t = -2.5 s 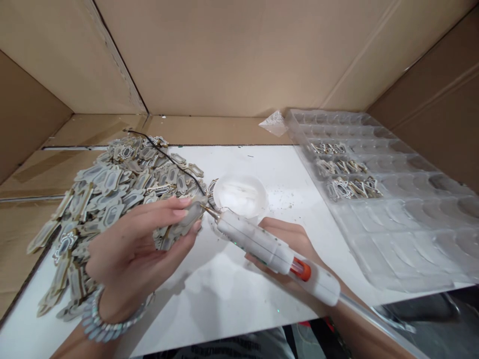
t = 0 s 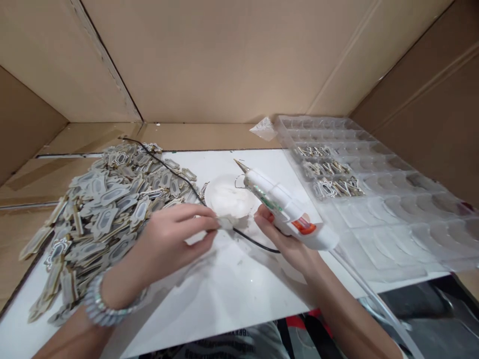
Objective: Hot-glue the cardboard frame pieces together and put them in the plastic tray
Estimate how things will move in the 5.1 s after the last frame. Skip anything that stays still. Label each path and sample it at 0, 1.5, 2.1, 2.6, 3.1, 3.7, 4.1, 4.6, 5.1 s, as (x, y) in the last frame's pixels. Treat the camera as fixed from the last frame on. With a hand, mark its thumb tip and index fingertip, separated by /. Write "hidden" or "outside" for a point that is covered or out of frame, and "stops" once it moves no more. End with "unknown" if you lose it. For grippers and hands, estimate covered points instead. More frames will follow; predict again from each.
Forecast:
white hot glue gun: (286, 209) (244, 244) (246, 243) (254, 229) (263, 210) (257, 212) (253, 218) (277, 202) (257, 246)
grey cardboard frame piece: (223, 222) (180, 207) (180, 206) (185, 206) (227, 234) (245, 264) (259, 289) (201, 214) (184, 208)
left hand: (213, 230)/(219, 233) (179, 216)/(182, 218) (179, 214)/(182, 218) (181, 217)/(184, 219) (220, 242)/(219, 243) (214, 250)/(235, 254) (248, 278)/(268, 273) (199, 219)/(204, 207) (178, 214)/(185, 214)
right hand: (254, 215)/(269, 227) (240, 243)/(251, 253) (244, 239)/(251, 253) (246, 230)/(254, 243) (234, 240)/(232, 224) (256, 247)/(240, 241) (251, 261)/(241, 259) (261, 220)/(249, 223) (244, 244)/(244, 253)

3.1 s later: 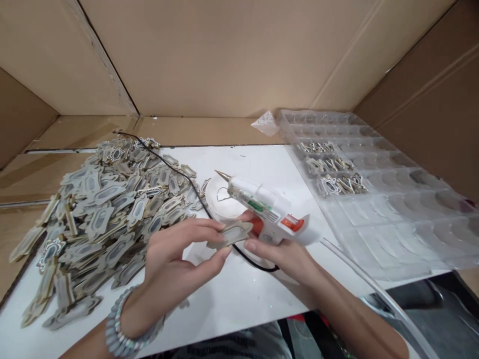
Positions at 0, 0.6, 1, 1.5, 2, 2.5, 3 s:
white hot glue gun: (268, 209) (262, 211) (258, 218) (284, 201) (261, 246) (251, 249) (250, 247)
grey cardboard frame piece: (231, 235) (251, 268) (267, 296) (203, 215) (184, 208) stops
left hand: (223, 244)/(223, 245) (217, 253)/(240, 258) (256, 284)/(278, 279) (201, 220)/(206, 207) (178, 214)/(186, 214) stops
right hand: (238, 242)/(234, 223) (263, 251)/(244, 242) (258, 265)/(246, 261) (267, 220)/(253, 223) (247, 244)/(248, 254) (242, 249)/(245, 258) (241, 250)/(253, 259)

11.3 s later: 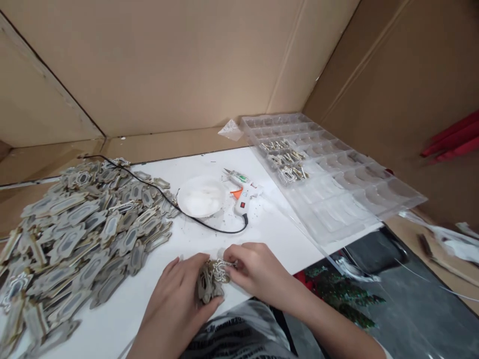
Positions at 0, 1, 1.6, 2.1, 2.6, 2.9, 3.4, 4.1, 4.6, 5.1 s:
bunch of cardboard frame pieces: (213, 277) (210, 284) (228, 266) (228, 266) (213, 259) stops
grey cardboard frame piece: hidden hidden (208, 277) (203, 280) (189, 294) (190, 291) (178, 268) stops
grey cardboard frame piece: hidden hidden (248, 251) (250, 254) (254, 259) (249, 257) (241, 253) (241, 263) stops
left hand: (212, 287)/(209, 259) (208, 295)/(206, 263) (199, 285)/(212, 273) (196, 281)/(206, 286) (185, 301)/(193, 284) (191, 312)/(193, 296) (153, 312)/(159, 298) (160, 290)/(163, 277) (107, 334)/(112, 305) outside/(99, 340)
right hand: (230, 267)/(223, 266) (223, 277)/(220, 271) (235, 273)/(231, 269) (220, 304)/(216, 280) (250, 272)/(243, 259) (243, 274)/(236, 256) (232, 281)/(224, 263) (194, 289)/(181, 284) (156, 326)/(153, 297) (159, 350)/(147, 351)

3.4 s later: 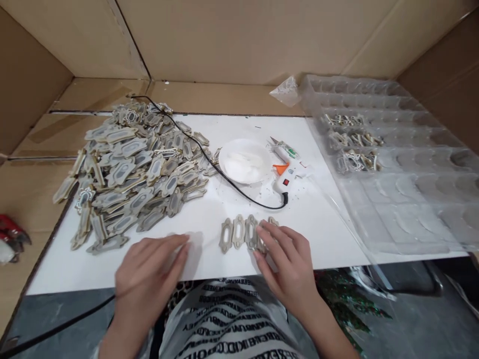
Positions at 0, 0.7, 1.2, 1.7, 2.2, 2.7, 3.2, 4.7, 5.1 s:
grey cardboard frame piece: (274, 225) (272, 235) (272, 235) (272, 235) hidden hidden hidden (278, 236) (269, 227)
thin translucent ribbon: hidden hidden hidden (143, 267) (217, 214) (229, 220) (240, 221) (192, 237) (200, 242)
left hand: (185, 248)/(191, 239) (190, 233)/(193, 223) (147, 252)/(152, 232) (134, 269)/(141, 255) (221, 232)/(217, 207) (230, 222)/(221, 220) (232, 228)/(235, 232) (186, 238)/(183, 236) (196, 242)/(192, 241)
right hand: (260, 248)/(256, 230) (220, 242)/(208, 234) (184, 260)/(183, 236) (189, 279)/(178, 276) (218, 220)/(223, 216) (228, 228)/(232, 225) (244, 223)/(246, 207) (281, 234)/(277, 228) (265, 237)/(262, 226)

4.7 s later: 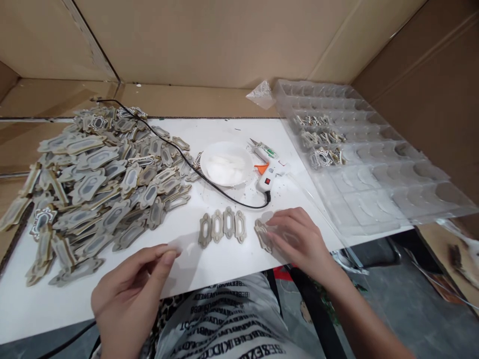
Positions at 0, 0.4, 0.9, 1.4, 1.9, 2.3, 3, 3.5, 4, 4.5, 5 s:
grey cardboard frame piece: (264, 236) (256, 228) (254, 227) (254, 227) (254, 227) (254, 227) (254, 227) (254, 227) (254, 227) hidden hidden
thin translucent ribbon: (178, 250) (187, 254) (219, 266) (219, 263) (218, 266) (223, 266) (216, 267) (215, 266) (221, 271) (218, 262) (217, 262)
left hand: (171, 252)/(168, 250) (182, 254)/(178, 253) (215, 267)/(219, 270) (212, 267)/(218, 265) (211, 270)/(216, 272) (212, 270)/(217, 272) (209, 268)/(216, 268) (208, 266)/(217, 266) (214, 272)/(222, 272) (214, 264)/(220, 267) (211, 264)/(218, 266)
right hand: (268, 233)/(263, 228) (253, 238)/(249, 228) (221, 265)/(215, 270) (223, 263)/(218, 269) (224, 261)/(224, 272) (235, 254)/(235, 266) (233, 217)/(233, 223) (228, 218)/(233, 218) (225, 277)/(218, 276) (246, 222)/(245, 231) (239, 225)/(241, 228)

